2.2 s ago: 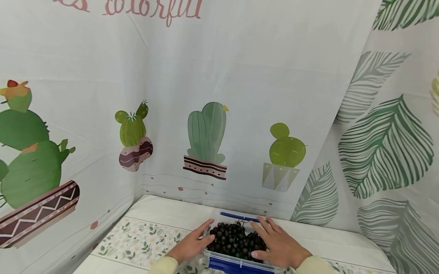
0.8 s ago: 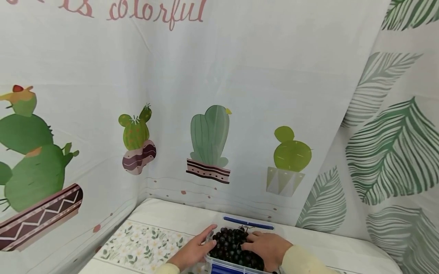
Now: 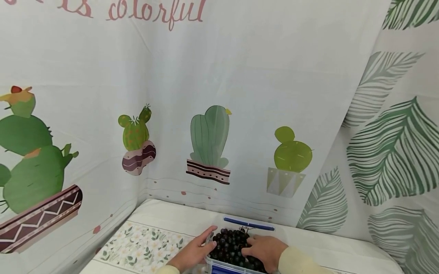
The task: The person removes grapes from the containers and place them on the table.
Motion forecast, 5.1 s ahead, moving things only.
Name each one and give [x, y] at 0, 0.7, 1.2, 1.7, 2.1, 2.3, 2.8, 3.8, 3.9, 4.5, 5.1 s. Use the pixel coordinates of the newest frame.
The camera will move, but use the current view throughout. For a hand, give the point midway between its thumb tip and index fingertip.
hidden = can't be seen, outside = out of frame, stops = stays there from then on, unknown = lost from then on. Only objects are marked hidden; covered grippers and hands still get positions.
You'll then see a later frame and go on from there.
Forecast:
dark purple grape bunch: [257, 262] [258, 262] [257, 260] [257, 257] [256, 254] [256, 254] [254, 249] [253, 240] [254, 240] [257, 238] [263, 236]
right hand: [257, 265] [259, 265] [258, 263] [258, 255] [258, 249] [257, 246] [255, 238] [255, 225] [255, 225] [256, 224] [264, 222]

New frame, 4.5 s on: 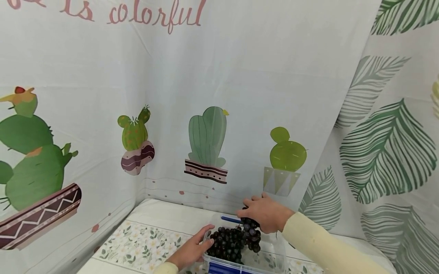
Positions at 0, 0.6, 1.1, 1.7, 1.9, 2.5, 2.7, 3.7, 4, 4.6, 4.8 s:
dark purple grape bunch: [252, 233] [258, 230] [263, 228] [269, 226] [272, 225] [281, 223] [283, 222] [295, 222] [296, 223] [295, 230] [295, 233]
right hand: [252, 222] [259, 219] [265, 216] [271, 212] [274, 212] [285, 208] [287, 209] [298, 208] [299, 209] [299, 219] [298, 223]

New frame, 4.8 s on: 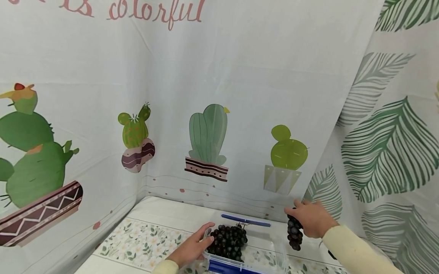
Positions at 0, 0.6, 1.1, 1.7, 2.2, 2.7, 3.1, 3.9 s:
dark purple grape bunch: [295, 231] [289, 235] [287, 235] [292, 239] [301, 244] [310, 249] [312, 253] [323, 261]
right hand: [298, 221] [300, 229] [303, 230] [307, 233] [315, 238] [322, 244] [327, 253] [327, 263]

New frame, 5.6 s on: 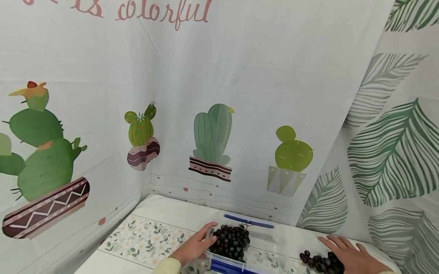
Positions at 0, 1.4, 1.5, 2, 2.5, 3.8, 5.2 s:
right hand: [325, 254] [276, 240] [273, 240] [256, 242] [245, 245] [244, 252] [248, 245]

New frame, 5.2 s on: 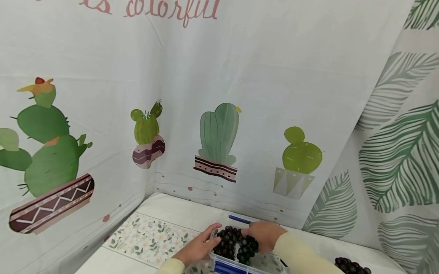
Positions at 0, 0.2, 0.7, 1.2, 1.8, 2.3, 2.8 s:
greenish-black grape bunch: [246, 248] [247, 247] [252, 240] [254, 237] [263, 236] [280, 238] [297, 241]
right hand: [253, 248] [255, 243] [259, 234] [263, 232] [273, 233] [288, 235] [309, 242]

